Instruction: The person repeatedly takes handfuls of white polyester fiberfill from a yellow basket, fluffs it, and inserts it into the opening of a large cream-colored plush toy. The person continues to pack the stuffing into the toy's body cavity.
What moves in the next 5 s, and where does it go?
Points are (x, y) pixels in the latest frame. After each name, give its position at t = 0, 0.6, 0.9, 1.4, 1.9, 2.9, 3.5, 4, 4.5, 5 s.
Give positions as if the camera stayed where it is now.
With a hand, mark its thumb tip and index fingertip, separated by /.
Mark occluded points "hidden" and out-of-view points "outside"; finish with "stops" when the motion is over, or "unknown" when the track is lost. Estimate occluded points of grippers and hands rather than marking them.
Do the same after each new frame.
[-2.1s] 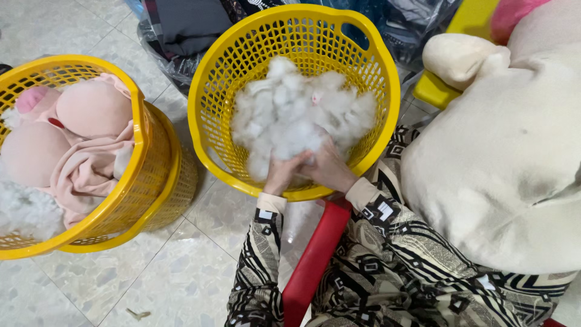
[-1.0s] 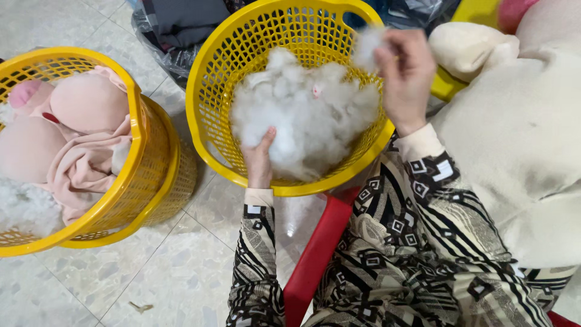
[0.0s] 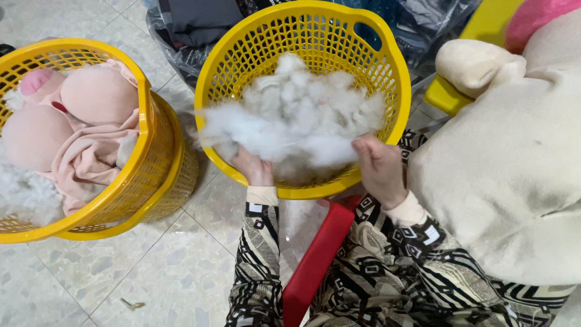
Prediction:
handful of white fiberfill: (277, 138) (268, 134) (310, 141) (315, 146) (311, 140) (310, 138) (301, 148) (307, 130) (325, 133) (335, 127)
left hand: (242, 134)/(236, 124) (256, 129)/(240, 117) (301, 135)/(295, 124) (313, 136)/(310, 134) (307, 133)/(295, 114) (313, 136)/(289, 107) (283, 125)/(275, 123) (294, 132)/(272, 118) (287, 122)/(265, 103) (278, 129)/(271, 117)
right hand: (357, 142)/(355, 148) (389, 98)/(385, 102) (343, 115)/(342, 118) (330, 123)/(330, 126) (335, 116)/(336, 119) (349, 107)/(351, 105) (385, 69)/(390, 62) (316, 141)/(331, 108) (336, 137)/(338, 124) (349, 131)/(346, 112)

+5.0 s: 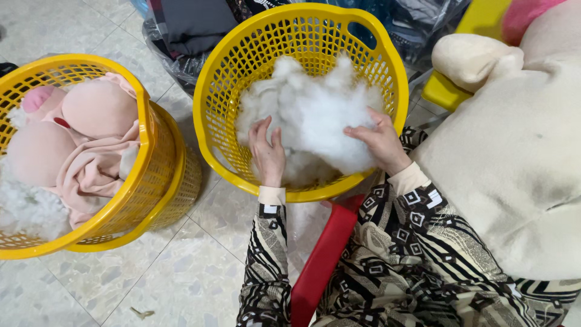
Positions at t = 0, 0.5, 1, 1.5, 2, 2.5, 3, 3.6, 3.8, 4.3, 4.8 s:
handful of white fiberfill: (334, 127) (320, 137) (350, 125) (309, 116) (291, 126) (312, 114) (304, 137) (332, 115) (307, 118) (320, 144) (289, 138)
left hand: (277, 131)/(269, 119) (303, 134)/(303, 131) (245, 122)/(240, 124) (327, 140)/(292, 101) (294, 131)/(281, 120) (295, 134)/(292, 116) (260, 124)/(273, 114) (316, 140)/(302, 111) (326, 140)/(285, 105) (311, 146)/(317, 136) (289, 143)/(286, 125)
right hand: (349, 131)/(344, 111) (322, 141)/(321, 125) (359, 115)/(359, 104) (331, 125)/(319, 120) (351, 101)/(353, 102) (307, 143)/(323, 98) (334, 143)/(326, 129) (327, 134)/(350, 98) (321, 165)/(325, 116) (349, 128)/(335, 117) (362, 84)/(372, 41)

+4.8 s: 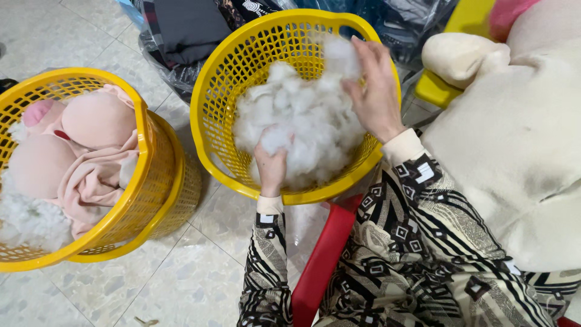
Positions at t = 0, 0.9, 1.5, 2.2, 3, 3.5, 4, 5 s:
handful of white fiberfill: (283, 141) (302, 140) (325, 135) (279, 131) (293, 136) (263, 135) (260, 136) (330, 144)
left hand: (284, 146)/(281, 129) (279, 136)/(283, 124) (310, 148)/(292, 108) (287, 138)/(278, 129) (312, 158)/(261, 108) (275, 135)/(247, 118) (267, 131)/(240, 116) (278, 135)/(282, 137)
right hand: (351, 85)/(358, 43) (326, 153)/(324, 141) (324, 141)/(324, 127) (374, 118)/(374, 117) (307, 155)/(306, 112) (387, 106)/(397, 94) (330, 148)/(337, 100) (353, 151)/(349, 141)

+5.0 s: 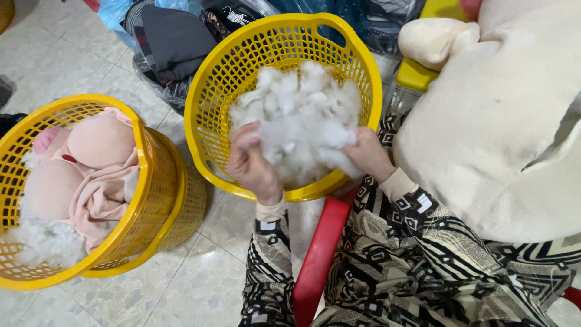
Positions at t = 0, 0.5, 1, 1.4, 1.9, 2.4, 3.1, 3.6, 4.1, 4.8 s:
handful of white fiberfill: (313, 141) (351, 123) (336, 145) (366, 125) (347, 144) (344, 139) (388, 120) (353, 142) (338, 159) (343, 155)
left hand: (260, 137)/(263, 138) (308, 152)/(286, 125) (296, 135)/(294, 133) (270, 141)/(259, 132) (331, 143)/(328, 132) (241, 146)/(245, 140) (198, 156)/(186, 165) (318, 154)/(300, 121) (271, 137)/(272, 128) (331, 157)/(326, 125)
right hand: (340, 147)/(335, 137) (349, 132)/(350, 118) (347, 143)/(340, 137) (374, 133)/(370, 113) (342, 152)/(341, 134) (350, 142)/(349, 130) (382, 121)/(383, 104) (345, 144)/(351, 120) (339, 158)/(344, 152) (344, 155)/(341, 145)

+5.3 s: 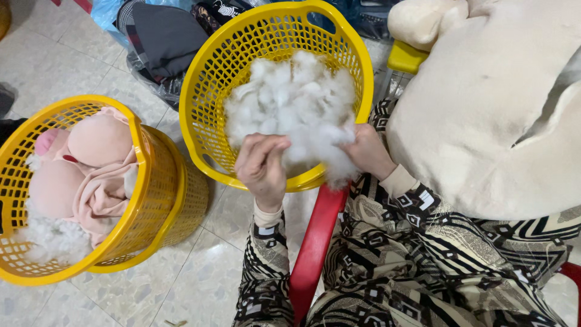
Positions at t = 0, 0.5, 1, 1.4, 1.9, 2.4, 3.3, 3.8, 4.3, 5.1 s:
handful of white fiberfill: (327, 147) (327, 138) (301, 139) (339, 131) (323, 142) (268, 126) (275, 130) (290, 132) (206, 140) hidden
large cream plush toy: (496, 93) (496, 93) (496, 93) (496, 93) (496, 93) (496, 93) (496, 93) (496, 93) (496, 93) (577, 82)
left hand: (283, 141)/(283, 138) (291, 133)/(286, 124) (246, 138)/(245, 133) (289, 130)/(272, 110) (318, 144)/(319, 132) (288, 146)/(247, 109) (292, 148)/(256, 110) (293, 140)/(282, 120) (213, 141)/(193, 138) (525, 112)/(521, 74)
right hand: (334, 143)/(336, 137) (331, 140)/(334, 120) (337, 144)/(334, 137) (339, 133)/(347, 115) (348, 131)/(343, 134) (334, 134)/(343, 82) (331, 107)/(341, 66) (298, 153)/(301, 111) (347, 98)/(345, 79) (509, 146)/(519, 145)

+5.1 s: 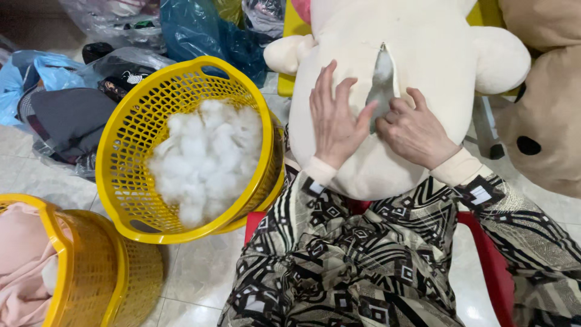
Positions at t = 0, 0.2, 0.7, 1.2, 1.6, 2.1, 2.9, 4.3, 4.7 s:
large cream plush toy: (386, 77) (387, 77) (389, 78) (378, 78) (372, 73) (373, 77) (381, 83) (386, 77) (377, 80)
large grayish-white fiberfill wad: (382, 82) (382, 82) (382, 82) (382, 82) (343, 77) (370, 103) (392, 131) outside (445, 113)
left hand: (373, 105)/(355, 79) (358, 103)/(353, 58) (353, 116)/(331, 114) (318, 109)/(314, 111) (300, 107)/(298, 109) (305, 112)/(301, 110) (352, 151)/(372, 119) (380, 143)/(387, 95) (317, 168)/(301, 127)
right hand: (384, 132)/(390, 129) (399, 126)/(407, 128) (375, 128)/(378, 114) (374, 118)/(374, 99) (312, 109)/(318, 64) (413, 127)/(401, 110) (401, 165)/(406, 152) (565, 147)/outside (439, 130)/(433, 105)

